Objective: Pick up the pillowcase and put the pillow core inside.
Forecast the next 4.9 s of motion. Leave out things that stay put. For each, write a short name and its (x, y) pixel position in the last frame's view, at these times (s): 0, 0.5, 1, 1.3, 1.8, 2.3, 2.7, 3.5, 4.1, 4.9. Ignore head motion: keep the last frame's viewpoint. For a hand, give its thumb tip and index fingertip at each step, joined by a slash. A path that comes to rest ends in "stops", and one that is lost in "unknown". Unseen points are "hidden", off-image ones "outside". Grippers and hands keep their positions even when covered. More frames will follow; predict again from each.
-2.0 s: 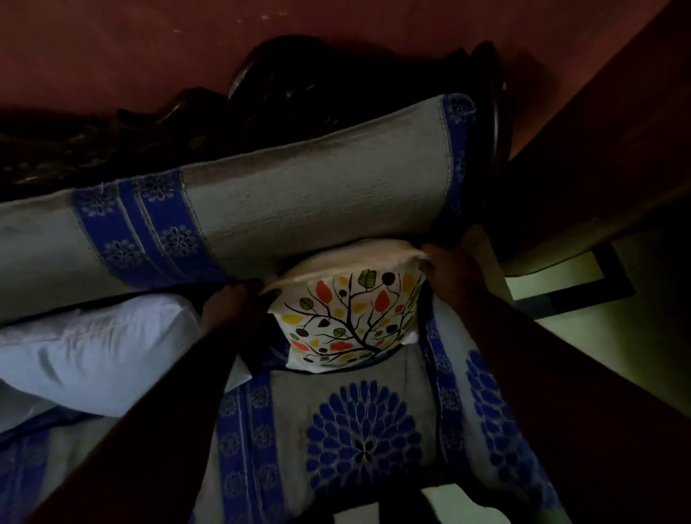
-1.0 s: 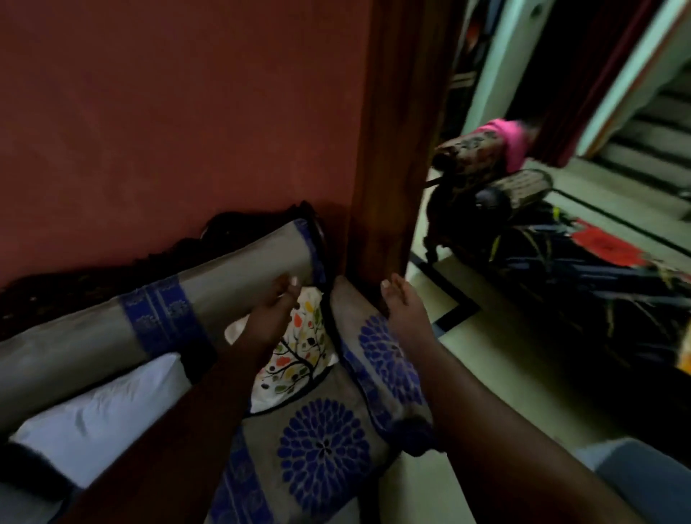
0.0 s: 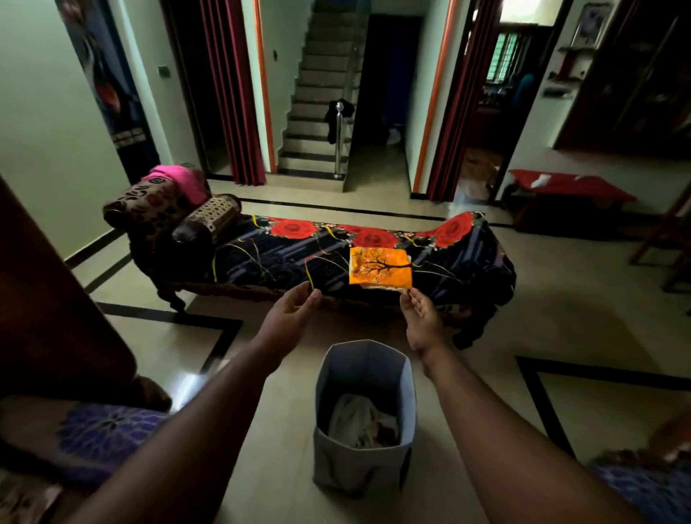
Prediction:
orange tree-print pillowcase: (380, 267) (380, 267) (380, 267) (380, 267) (380, 264) (384, 243) (364, 245) (323, 369) outside outside
left hand: (318, 294)/(316, 284) (309, 246)/(305, 243) (315, 220)/(314, 223) (338, 232)/(335, 236) (355, 262)/(354, 263) (370, 227)/(380, 225) (393, 191)/(389, 206) (297, 334)/(339, 364) outside unknown
right hand: (402, 297)/(410, 290) (363, 255)/(374, 256) (349, 239)/(357, 244) (359, 247)/(362, 253) (358, 277)/(357, 285) (383, 227)/(383, 226) (387, 205)/(393, 206) (311, 346)/(319, 353) outside unknown

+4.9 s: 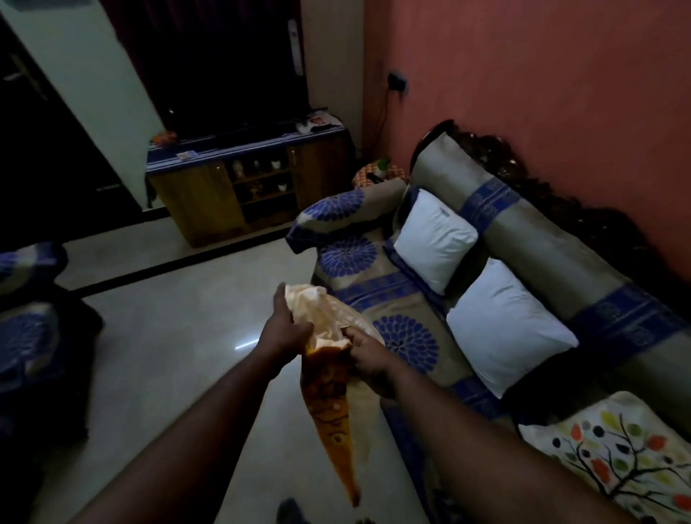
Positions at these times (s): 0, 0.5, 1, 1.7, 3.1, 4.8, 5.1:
orange tree-print pillowcase: (333, 378) (364, 297) (448, 289) (446, 311) (354, 229) (360, 175) (360, 167)
white pillow core: (505, 327) (505, 327) (505, 327) (499, 329) (514, 280) (446, 258) (397, 289)
left hand: (309, 326)/(285, 285) (359, 286)/(365, 278) (450, 259)/(432, 270) (440, 285)/(440, 277) (391, 196)/(381, 201) (414, 166)/(416, 165) (417, 216)/(425, 215)
right hand: (333, 352)/(324, 334) (392, 283)/(383, 274) (483, 309)/(478, 312) (487, 309)/(526, 295) (490, 279)/(528, 296) (458, 369)/(470, 349) (406, 226)/(458, 204)

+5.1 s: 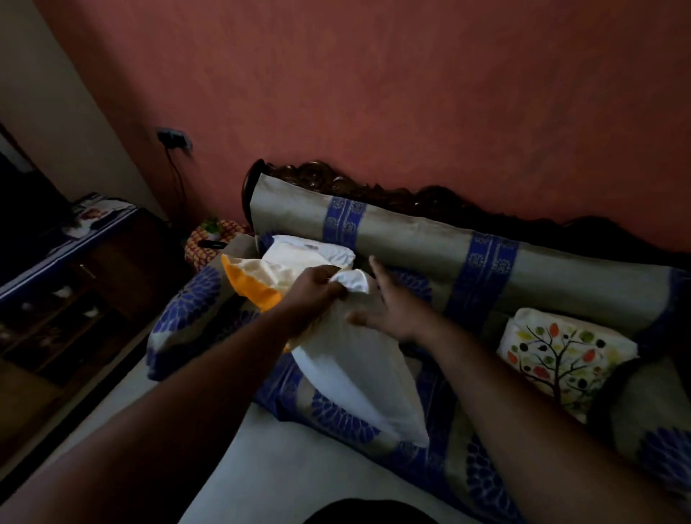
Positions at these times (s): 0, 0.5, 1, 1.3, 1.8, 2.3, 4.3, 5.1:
orange tree-print pillowcase: (259, 283) (318, 291) (344, 278) (314, 292) (344, 307) (343, 296) (369, 339) (430, 305)
white pillow core: (358, 370) (375, 407) (369, 402) (374, 410) (369, 415) (365, 402) (365, 459) (397, 403)
left hand: (345, 294)/(352, 288) (355, 306)/(363, 299) (362, 308)/(362, 299) (377, 295)/(374, 255) (378, 341)/(367, 307) (340, 318)/(345, 303) (431, 358)/(423, 353) (361, 313)/(348, 321)
right hand: (347, 314)/(373, 259) (352, 335)/(350, 313) (371, 304)/(373, 291) (371, 300)/(369, 302) (393, 339)/(380, 316) (414, 337)/(415, 347) (393, 376)/(399, 366) (456, 328)/(471, 320)

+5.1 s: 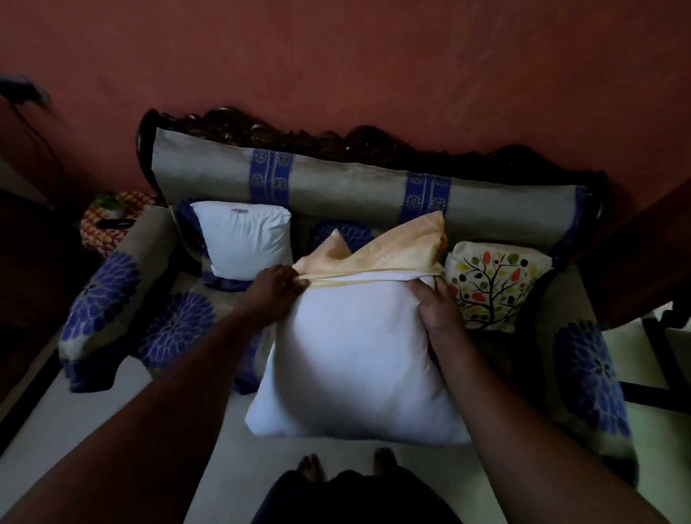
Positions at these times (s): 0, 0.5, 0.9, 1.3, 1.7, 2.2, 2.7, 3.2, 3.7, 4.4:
orange tree-print pillowcase: (378, 257) (381, 275) (356, 268) (362, 254) (349, 279) (295, 280) (316, 260) (286, 256) (318, 186) (312, 206)
white pillow core: (358, 362) (370, 379) (352, 377) (364, 365) (354, 382) (309, 391) (338, 360) (315, 377) (315, 309) (342, 329)
left hand: (307, 278)/(294, 289) (329, 316)/(322, 317) (279, 292)/(278, 298) (290, 291)/(301, 294) (275, 308)/(275, 312) (300, 288)/(300, 284) (285, 299)/(279, 293) (313, 277)/(314, 264) (282, 242)/(281, 211) (329, 235)/(328, 217)
right hand: (408, 277)/(420, 265) (441, 305)/(442, 306) (392, 303)/(416, 308) (416, 276)/(422, 288) (394, 298)/(421, 302) (306, 341)/(324, 304) (333, 281)/(332, 263) (310, 328)/(319, 313) (339, 264)/(345, 239) (334, 264)/(357, 237)

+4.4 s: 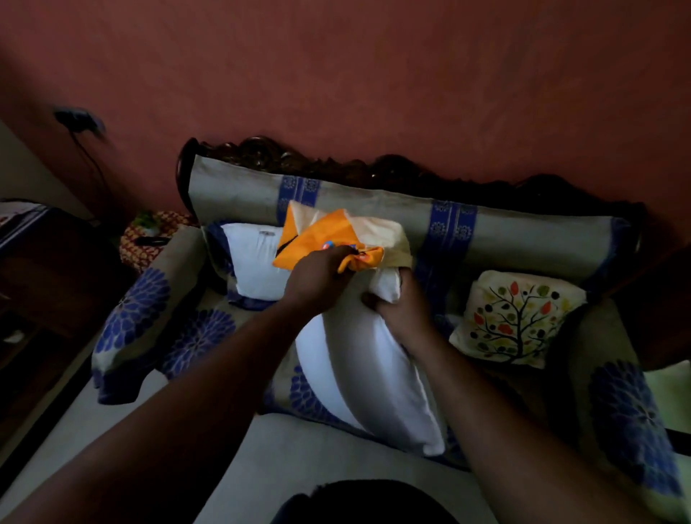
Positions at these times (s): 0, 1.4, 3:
orange tree-print pillowcase: (340, 238) (341, 243) (361, 287)
white pillow core: (365, 362) (365, 394) (381, 408)
left hand: (356, 267)/(355, 248) (375, 299)/(400, 261) (311, 326)/(312, 334)
right hand: (359, 296)/(382, 269) (382, 285)/(386, 272) (397, 297)/(395, 286)

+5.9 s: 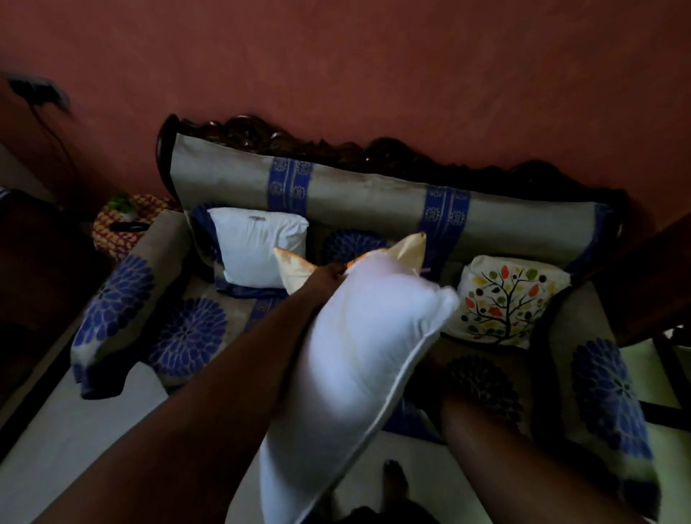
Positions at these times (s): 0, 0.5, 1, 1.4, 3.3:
orange tree-print pillowcase: (351, 261) (344, 357) (350, 348) (349, 373) (347, 347)
white pillow core: (351, 362) (390, 457) (385, 454) (381, 458) (364, 433)
left hand: (355, 288)/(343, 293) (397, 380)/(384, 380) (385, 372)/(364, 382) (392, 407)/(365, 400) (382, 377)/(360, 385)

